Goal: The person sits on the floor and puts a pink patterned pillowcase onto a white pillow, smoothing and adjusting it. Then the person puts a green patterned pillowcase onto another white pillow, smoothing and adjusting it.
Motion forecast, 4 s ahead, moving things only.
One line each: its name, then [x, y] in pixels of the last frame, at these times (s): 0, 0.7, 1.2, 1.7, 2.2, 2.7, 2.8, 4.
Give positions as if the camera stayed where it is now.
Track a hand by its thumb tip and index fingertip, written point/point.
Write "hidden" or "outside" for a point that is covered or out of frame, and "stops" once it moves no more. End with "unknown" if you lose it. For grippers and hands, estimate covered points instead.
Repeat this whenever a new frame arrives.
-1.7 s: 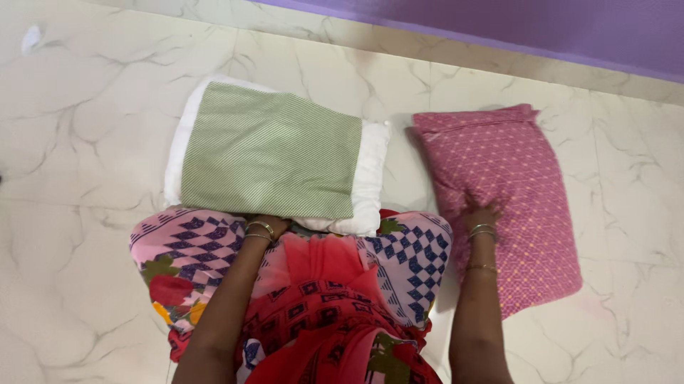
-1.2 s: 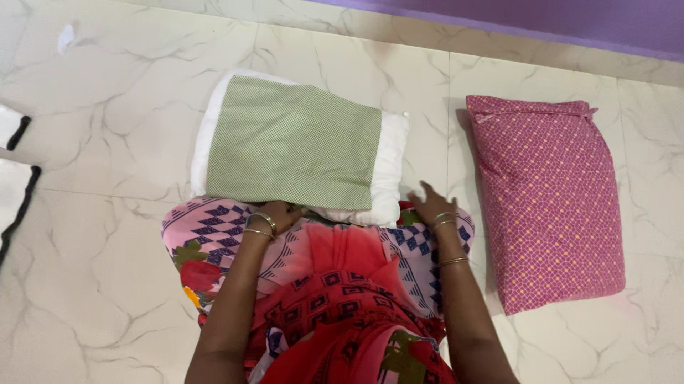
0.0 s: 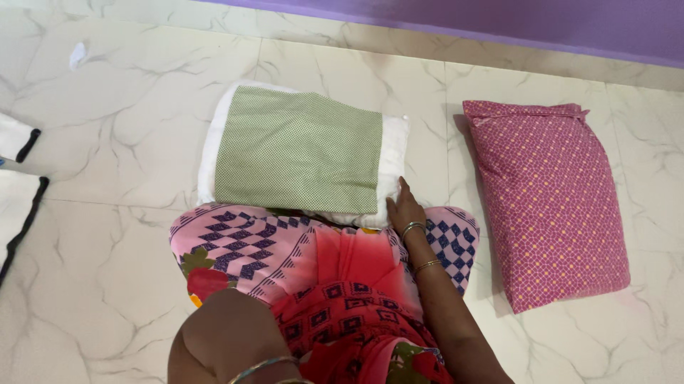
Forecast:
white pillow: [391, 165] [391, 165] [393, 172] [433, 160] [429, 152] stops
green checked pillowcase: [299, 151] [299, 151] [300, 154] [350, 158] [346, 155] [345, 158] [345, 158] [391, 181]
left hand: [381, 340]/[407, 296] [376, 319]/[408, 270] [313, 202]/[308, 163] [319, 212]/[328, 188] [297, 189]/[274, 168] [289, 182]/[268, 172] [288, 182]/[271, 173] [367, 205]/[355, 179]
right hand: [388, 199]/[405, 176] [387, 202]/[400, 182] [385, 207]/[400, 178] [452, 185]/[460, 168] [416, 188]/[430, 175] [410, 191]/[419, 177] [411, 190]/[421, 175] [432, 187]/[421, 184]

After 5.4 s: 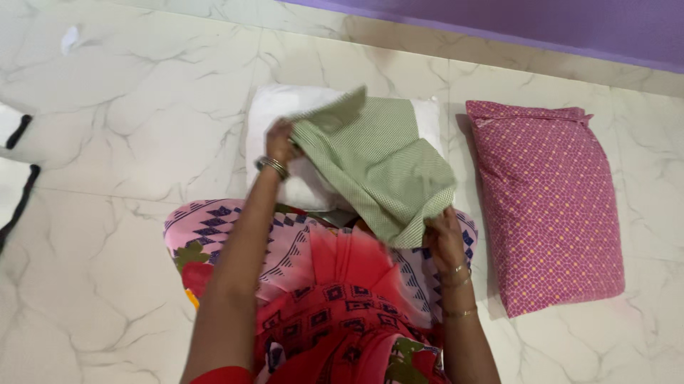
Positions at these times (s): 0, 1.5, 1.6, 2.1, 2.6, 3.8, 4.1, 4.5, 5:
white pillow: [305, 179] [345, 158] [335, 166] [388, 248] [364, 272] stops
green checked pillowcase: [379, 165] [215, 143] [207, 138] [220, 144] [223, 136] [233, 145] [264, 148] [277, 162] [271, 191]
left hand: [290, 122]/[296, 117] [285, 188]/[265, 161] [272, 179]/[253, 156] [304, 187]/[301, 170] [296, 184]/[288, 175] [257, 156]/[255, 139] [213, 153]/[213, 137] [235, 174]/[220, 147] [241, 193]/[244, 174]
right hand: [427, 219]/[434, 192] [414, 170]/[435, 152] [424, 185]/[429, 165] [451, 338]/[436, 313] [346, 124]/[350, 104] [315, 126]/[303, 110] [336, 125]/[326, 106] [359, 139]/[347, 122] [327, 149]/[312, 134]

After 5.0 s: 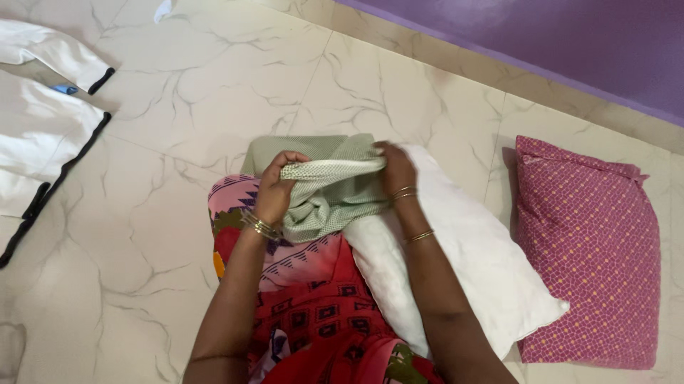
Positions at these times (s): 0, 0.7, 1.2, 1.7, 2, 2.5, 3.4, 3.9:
green checked pillowcase: [324, 183] [331, 186] [335, 181] [326, 186] [347, 184] [349, 181] [359, 179] [355, 186]
left hand: [299, 177]/[307, 161] [308, 174]/[305, 154] [310, 168]/[314, 143] [290, 151]/[293, 141] [297, 190]/[302, 170] [304, 195]/[303, 168] [290, 189]/[292, 174] [308, 201]/[296, 186]
right hand: [383, 157]/[373, 140] [396, 162]/[389, 146] [386, 168]/[388, 145] [361, 178]/[367, 160] [398, 151]/[396, 145] [413, 149]/[414, 137] [423, 147]/[426, 126] [420, 153]/[419, 137]

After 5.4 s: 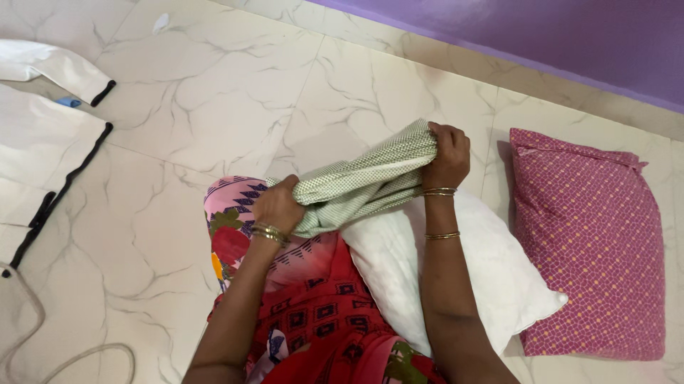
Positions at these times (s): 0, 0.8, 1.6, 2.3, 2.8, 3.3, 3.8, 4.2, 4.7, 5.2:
white pillow: [472, 267] [472, 267] [472, 267] [472, 267] [472, 267] [472, 267] [472, 267] [398, 193] [410, 220] [414, 243]
green checked pillowcase: [359, 179] [358, 175] [340, 183] [344, 191] [337, 163] [329, 128] [352, 140] [359, 138] [378, 139] [375, 145]
left hand: [301, 201]/[297, 187] [277, 188]/[286, 162] [284, 196]/[277, 198] [291, 197]/[290, 211] [258, 156]/[255, 141] [263, 126]/[262, 117] [306, 171]/[314, 154] [321, 169]/[314, 160] [319, 190]/[322, 184] [315, 192]/[319, 185]
right hand: [431, 137]/[431, 124] [432, 137]/[433, 124] [414, 139]/[417, 124] [414, 144]/[417, 144] [409, 146]/[415, 134] [395, 122]/[394, 103] [406, 126]/[403, 109] [411, 127]/[411, 126] [427, 149]/[413, 141] [430, 159]/[430, 128]

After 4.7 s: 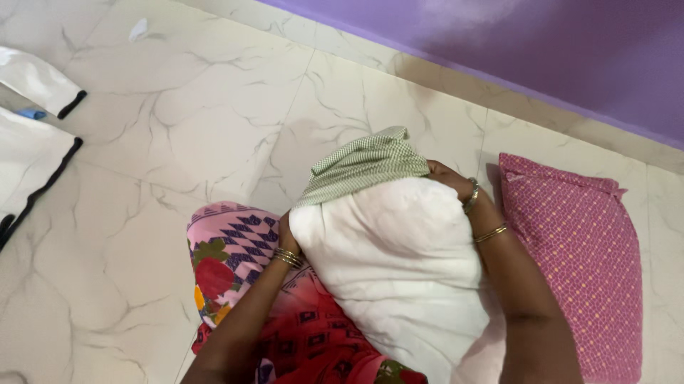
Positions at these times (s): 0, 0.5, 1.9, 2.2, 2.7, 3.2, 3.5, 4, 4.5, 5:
white pillow: [406, 272] [407, 290] [406, 293] [405, 301] [407, 297] [409, 300] [410, 305] [413, 307] [403, 293] [406, 295]
green checked pillowcase: [367, 165] [364, 172] [365, 179] [361, 182] [362, 181] [373, 191] [380, 199] [385, 199] [377, 196] [382, 199]
left hand: [306, 215]/[308, 208] [302, 218]/[306, 210] [295, 271]/[301, 229] [310, 241]/[306, 224] [304, 237]/[290, 220] [305, 225]/[296, 230] [320, 241]/[306, 230] [329, 260]/[316, 252] [311, 224]/[309, 216] [325, 237]/[327, 230]
right hand: [415, 178]/[401, 169] [419, 188]/[419, 158] [440, 198]/[434, 174] [411, 202]/[416, 189] [417, 207]/[423, 185] [431, 204]/[437, 184] [444, 194]/[441, 185] [443, 182]/[443, 170] [444, 195]/[435, 194] [450, 203]/[439, 193]

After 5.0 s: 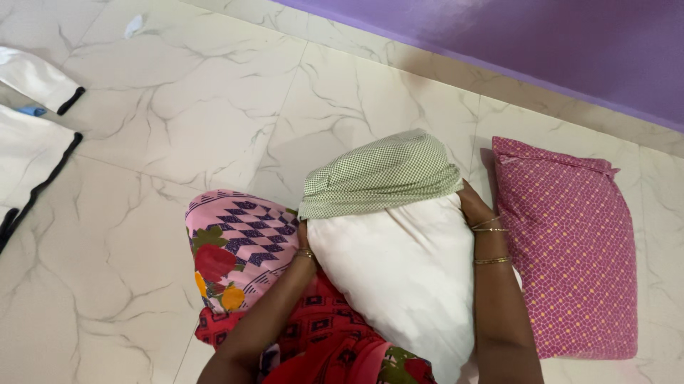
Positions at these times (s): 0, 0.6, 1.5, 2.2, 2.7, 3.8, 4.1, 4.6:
white pillow: [404, 261] [408, 262] [444, 259] [441, 257] [443, 258] [422, 262] [418, 271] [454, 268]
green checked pillowcase: [382, 175] [412, 167] [370, 166] [383, 160] [364, 175] [361, 174] [345, 133] [334, 187]
left hand: [326, 214]/[329, 207] [328, 206]/[324, 197] [347, 207]/[350, 192] [340, 189]/[324, 177] [347, 238]/[337, 223] [357, 215]/[338, 199] [367, 169]/[348, 121] [417, 243]/[419, 235]
right hand: [448, 176]/[438, 169] [472, 174]/[480, 164] [340, 224]/[351, 191] [387, 185]/[381, 177] [379, 181]/[373, 173] [414, 194]/[434, 189] [385, 215]/[392, 191] [383, 220]/[391, 211]

